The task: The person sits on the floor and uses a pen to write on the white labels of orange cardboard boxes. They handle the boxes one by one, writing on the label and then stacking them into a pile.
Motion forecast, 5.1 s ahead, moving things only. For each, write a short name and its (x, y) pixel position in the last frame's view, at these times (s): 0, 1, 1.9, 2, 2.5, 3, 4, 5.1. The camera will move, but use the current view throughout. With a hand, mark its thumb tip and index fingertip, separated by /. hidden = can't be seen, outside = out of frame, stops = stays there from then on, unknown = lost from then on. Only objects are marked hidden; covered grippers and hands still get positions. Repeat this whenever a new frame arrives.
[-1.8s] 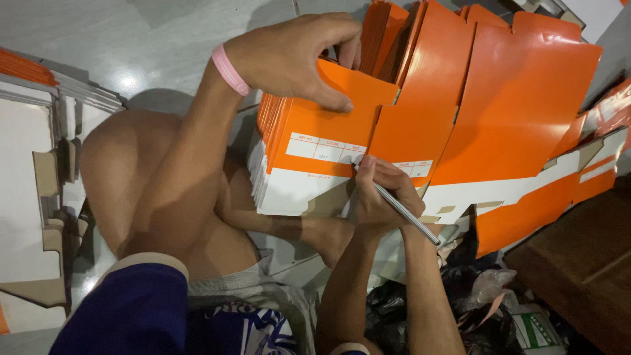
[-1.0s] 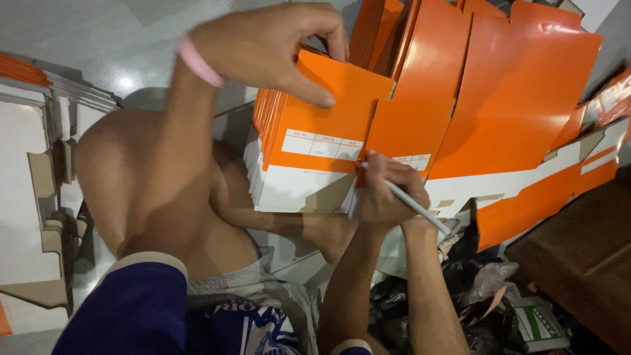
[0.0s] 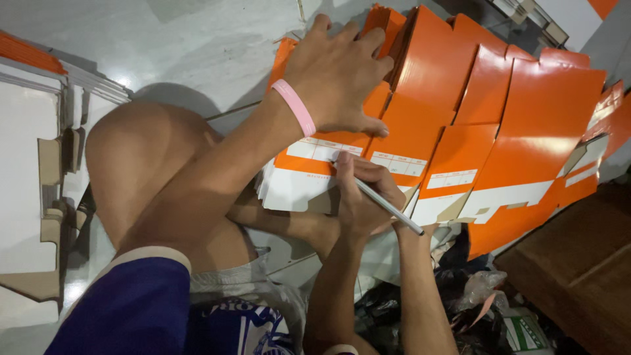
silver-white pen: (380, 199) (375, 199) (378, 199) (379, 198) (380, 196) (378, 198) (396, 207) (416, 232)
flat orange-and-white cardboard box: (335, 143) (335, 143) (335, 143) (335, 143) (335, 143) (335, 143) (335, 143) (357, 125)
left hand: (376, 133)/(368, 74) (383, 134)/(368, 70) (385, 134)/(367, 69) (383, 135)/(364, 71) (383, 133)/(366, 68) (382, 134)/(365, 71) (383, 136)/(370, 71) (317, 109)/(348, 54)
right hand: (348, 157)/(352, 171) (340, 158)/(345, 169) (345, 154)/(348, 168) (345, 159)/(351, 169) (344, 155)/(349, 167) (345, 154)/(349, 169) (367, 172)/(372, 181) (403, 206)/(404, 212)

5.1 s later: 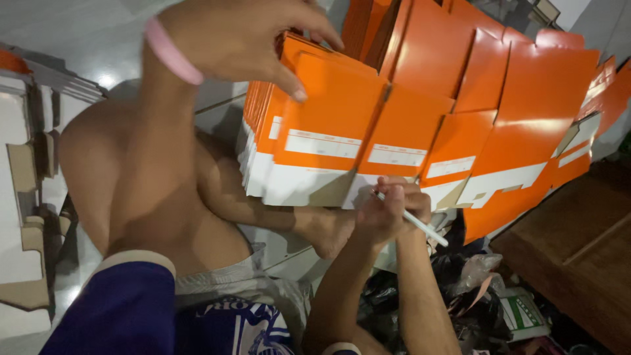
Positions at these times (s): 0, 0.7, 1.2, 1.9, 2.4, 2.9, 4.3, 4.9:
silver-white pen: (412, 219) (403, 231) (403, 237) (405, 227) (387, 185) (388, 182) (395, 180) (394, 181)
flat orange-and-white cardboard box: (345, 113) (380, 118) (385, 127) (411, 127) (428, 113) stops
flat orange-and-white cardboard box: (268, 133) (268, 133) (268, 133) (332, 142) (335, 128) (343, 127) stops
left hand: (303, 98)/(332, 39) (341, 119)/(372, 78) (349, 125)/(372, 79) (370, 118)/(340, 43) (381, 120)/(345, 40) (385, 115)/(353, 39) (390, 113)/(351, 44) (387, 115)/(349, 45)
right hand: (399, 193)/(400, 200) (397, 194)/(390, 204) (389, 203)/(388, 212) (384, 187)/(387, 202) (355, 139)/(358, 154) (356, 147)/(361, 154) (363, 157)/(369, 157) (357, 149)/(363, 156)

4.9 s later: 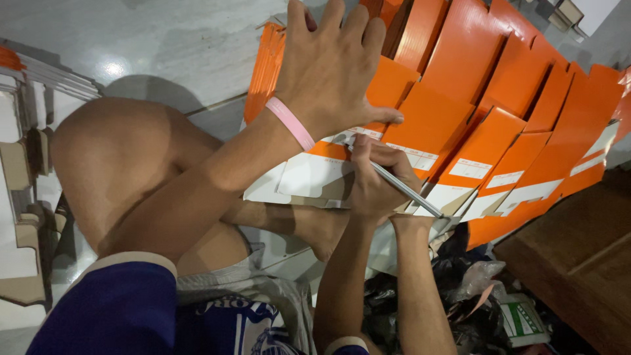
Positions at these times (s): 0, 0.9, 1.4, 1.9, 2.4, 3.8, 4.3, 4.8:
silver-white pen: (398, 184) (422, 195) (412, 192) (413, 193) (478, 245) (475, 189) (483, 215) (490, 237)
flat orange-and-white cardboard box: (562, 145) (562, 145) (562, 145) (562, 145) (562, 145) (419, 164) (588, 239) (534, 181)
left hand: (394, 117)/(358, 43) (393, 119)/(356, 46) (391, 116)/(355, 45) (391, 115)/(359, 35) (387, 116)/(372, 15) (296, 183)/(302, 141) outside/(377, 323) (474, 221)/(482, 160)
right hand: (361, 151)/(367, 158) (391, 156)/(393, 167) (379, 158)/(386, 167) (382, 160)/(387, 169) (487, 213)/(478, 208) (461, 189)/(467, 185) (518, 231)/(548, 221) (508, 216)/(518, 201)

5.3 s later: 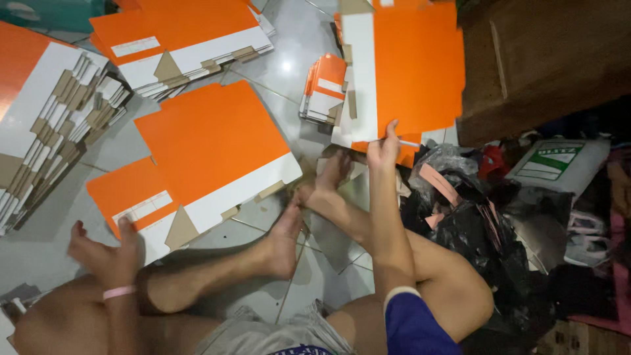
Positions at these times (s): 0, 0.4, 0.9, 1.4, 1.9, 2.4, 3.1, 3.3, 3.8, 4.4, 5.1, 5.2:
silver-white pen: (404, 143) (391, 123) (369, 133) (293, 153) (303, 151) (307, 149) (298, 135) (305, 158) (213, 194) (258, 216) (238, 216) (240, 216)
flat orange-and-white cardboard box: (404, 69) (386, 82) (368, 94) stops
flat orange-and-white cardboard box: (202, 168) (206, 159) (198, 159) (215, 151) (223, 156) (226, 155) (224, 152) (201, 156) (198, 159) (195, 164) (199, 161) (201, 161)
left hand: (123, 217)/(81, 217) (145, 212)/(110, 205) (144, 213)/(96, 204) (106, 190)/(85, 182) (109, 180)/(110, 173) (107, 190)/(105, 173) (118, 201)/(113, 174) (118, 197)/(112, 170) (124, 195)/(106, 173) (121, 192)/(116, 172) (132, 188)/(123, 167) (133, 189)/(125, 168)
right hand: (395, 120)/(391, 116) (382, 109)/(378, 105) (361, 127)/(356, 130) (280, 150)/(297, 133) (292, 152)/(302, 137) (299, 146)/(305, 133) (297, 131)/(302, 121) (308, 145)/(293, 136) (185, 196)/(186, 188) (292, 140)/(277, 139) (267, 155)/(272, 140) (268, 156)/(271, 142)

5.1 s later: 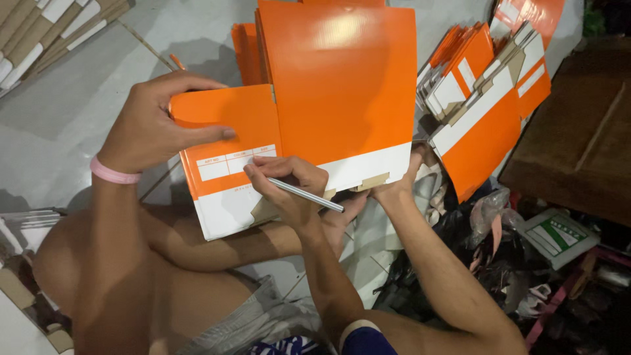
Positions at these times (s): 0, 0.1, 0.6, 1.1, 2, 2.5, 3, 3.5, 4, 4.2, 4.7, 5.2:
silver-white pen: (301, 192) (303, 193) (305, 184) (321, 187) (304, 185) (295, 188) (301, 186) (301, 184) (304, 185) stops
right hand: (370, 145)/(380, 129) (370, 146)/(378, 130) (419, 142)/(387, 126) (400, 141)/(378, 129) (258, 161)/(269, 171) (248, 160)/(260, 172) (255, 161)/(265, 171) (254, 159)/(265, 171) (258, 159)/(269, 170) stops

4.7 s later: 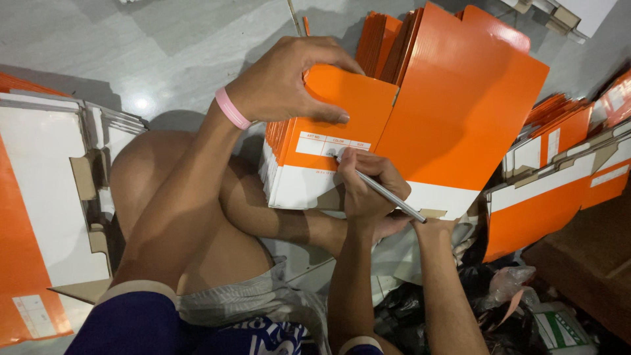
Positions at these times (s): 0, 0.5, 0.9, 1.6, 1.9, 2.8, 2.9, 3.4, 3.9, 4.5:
silver-white pen: (384, 191) (387, 192) (402, 197) (401, 196) (397, 196) (419, 211) (429, 207) (372, 227) (391, 204) (370, 184)
flat orange-and-white cardboard box: (412, 123) (412, 123) (409, 126) (407, 126) (405, 126) (433, 140) (440, 144) (450, 133) (469, 124) (469, 124)
left hand: (344, 121)/(356, 77) (342, 120)/(355, 76) (342, 120)/(352, 74) (337, 118)/(350, 77) (336, 119)/(346, 79) (341, 110)/(353, 72) (345, 110)/(357, 74) (335, 103)/(343, 67) (339, 105)/(347, 69) (332, 108)/(350, 69)
right hand: (350, 151)/(354, 166) (351, 151)/(355, 166) (376, 158)/(379, 171) (375, 157)/(375, 171) (372, 155)/(372, 172) (403, 171)/(401, 186) (415, 170)/(414, 180) (460, 179)/(444, 162) (375, 167)/(380, 171) (338, 141)/(341, 157)

